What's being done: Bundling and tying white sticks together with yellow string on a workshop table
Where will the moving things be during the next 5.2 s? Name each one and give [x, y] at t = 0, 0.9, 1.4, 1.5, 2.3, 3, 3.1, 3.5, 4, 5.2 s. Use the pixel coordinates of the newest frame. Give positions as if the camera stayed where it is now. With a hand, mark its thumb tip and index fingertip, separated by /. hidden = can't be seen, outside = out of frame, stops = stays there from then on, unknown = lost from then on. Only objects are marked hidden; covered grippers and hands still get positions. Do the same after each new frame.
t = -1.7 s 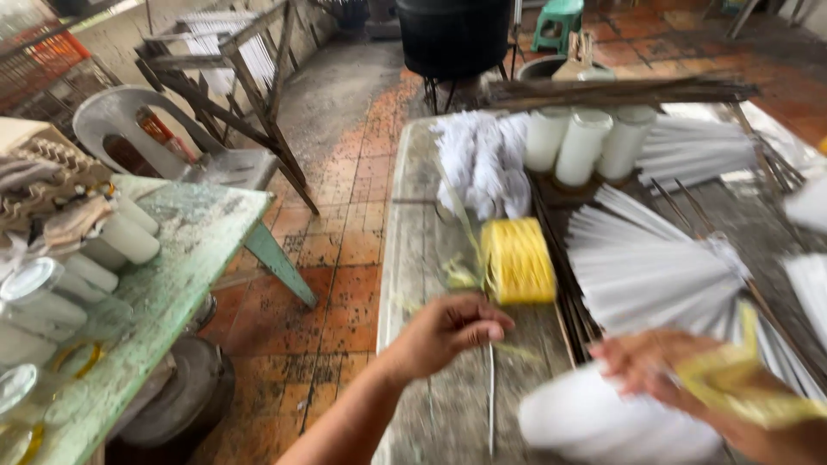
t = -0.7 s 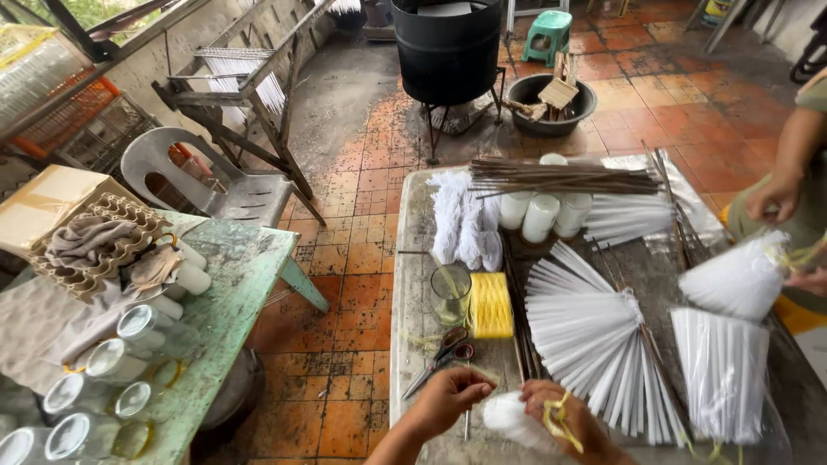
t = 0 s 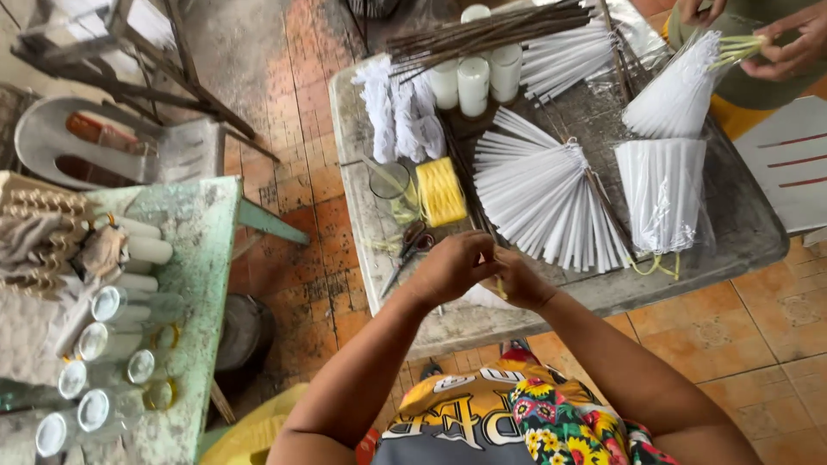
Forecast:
bundle of white candle sticks with yellow loop: [488, 292] [495, 275] [467, 287] [463, 288] [505, 286] [502, 291] [497, 290] [509, 290] [515, 293] [473, 283]
left hand: [504, 270]/[492, 265] [503, 284]/[493, 286] [463, 299]/[443, 239] [477, 319]/[461, 256] [516, 301]/[511, 274] [521, 291]/[518, 282] [522, 293]/[517, 282] [525, 294]/[510, 278] [533, 314]/[518, 277] [390, 247]/[389, 243]
right hand: [475, 279]/[482, 272] [468, 287]/[481, 279] [476, 290]/[475, 287] [473, 299]/[474, 290] [511, 284]/[504, 242] [516, 316]/[506, 229] [508, 321]/[499, 225] [488, 296]/[491, 292] [471, 287]/[461, 284] [480, 284]/[492, 294]

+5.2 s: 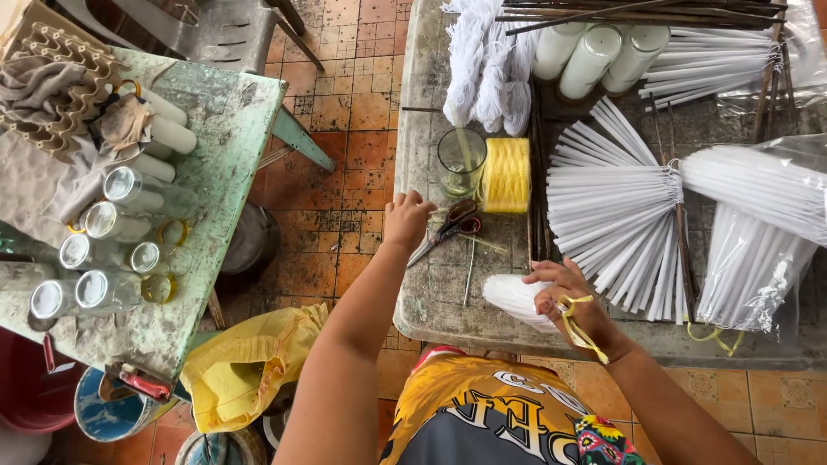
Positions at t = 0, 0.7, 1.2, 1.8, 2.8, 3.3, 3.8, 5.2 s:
bundle of white candle sticks with yellow loop: [525, 300] [527, 306] [531, 311] [538, 325] [530, 320] [528, 317] [522, 318] [519, 320]
short piece of yellow string: [463, 235] [486, 221] [539, 267] [518, 290] [539, 279] [547, 287] [526, 291] [501, 285]
left hand: [432, 217]/[433, 212] [491, 262]/[486, 253] [556, 289]/[557, 250] [478, 282]/[494, 286] [527, 276]/[527, 270] [540, 295]/[541, 291] [521, 302]/[521, 304] [585, 352]/[584, 354]
right hand: [534, 305]/[540, 317] [533, 302]/[533, 295] [531, 307]/[538, 290] [544, 307]/[542, 315] [534, 321]/[544, 320] [534, 318]/[545, 306] [541, 321]/[545, 307] [516, 304]/[534, 295]

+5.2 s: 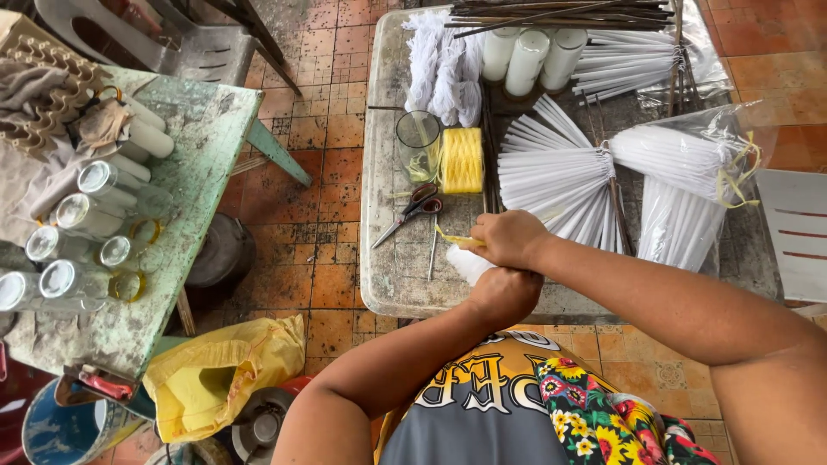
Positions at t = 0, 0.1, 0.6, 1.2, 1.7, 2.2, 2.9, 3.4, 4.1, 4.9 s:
bundle of white candle sticks with yellow loop: [470, 264] [469, 262] [488, 239] [490, 238] [465, 242] [484, 259] [482, 264] [494, 260] [489, 256] [486, 257]
short piece of yellow string: [455, 239] [455, 242] [484, 232] [523, 218] [470, 226] [469, 241] [484, 248] [504, 245] [484, 256] [483, 246]
left hand: [529, 285]/[528, 288] [527, 282]/[526, 286] [503, 219]/[505, 224] [538, 241]/[532, 253] [490, 200]/[487, 222] [465, 228]/[467, 254] [496, 267]/[483, 267] [494, 255]/[496, 250] [468, 256]/[481, 248] [483, 255]/[479, 255]
right hand: [466, 248]/[483, 241] [470, 251]/[484, 241] [472, 264]/[479, 267] [469, 250]/[475, 254] [462, 251]/[479, 242] [483, 226]/[497, 226] [473, 223]/[494, 225] [514, 250]/[514, 247] [487, 271]/[490, 268] [484, 248]/[487, 234]

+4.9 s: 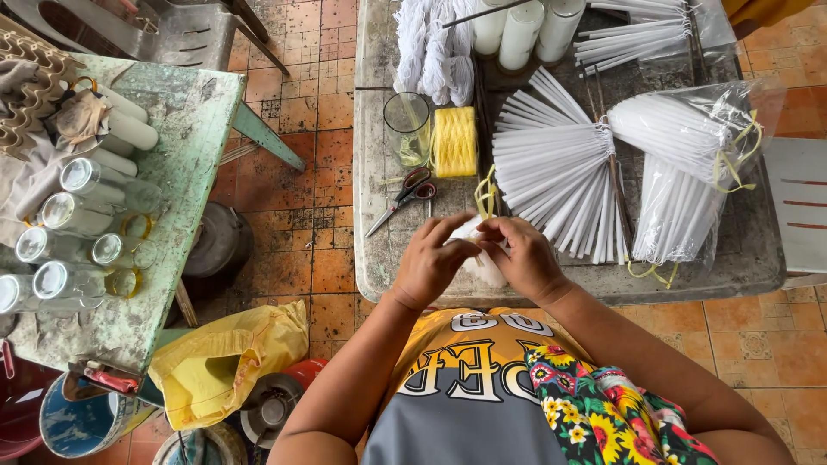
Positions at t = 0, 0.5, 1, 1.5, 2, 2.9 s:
bundle of white candle sticks with yellow loop: [481, 252] [481, 252] [483, 248] [481, 248] [503, 238] [487, 237]
short piece of yellow string: [478, 240] [479, 237] [477, 241] [493, 234] [509, 195] [487, 180]
left hand: [478, 250]/[474, 250] [474, 238]/[474, 238] [475, 250]/[475, 250] [457, 215]/[451, 213] [490, 189]/[490, 197] [464, 172]/[457, 178]
right hand: [479, 242]/[482, 228] [477, 245]/[487, 230] [482, 264]/[484, 250] [521, 254]/[528, 256] [545, 190]/[536, 203] [513, 175]/[511, 183]

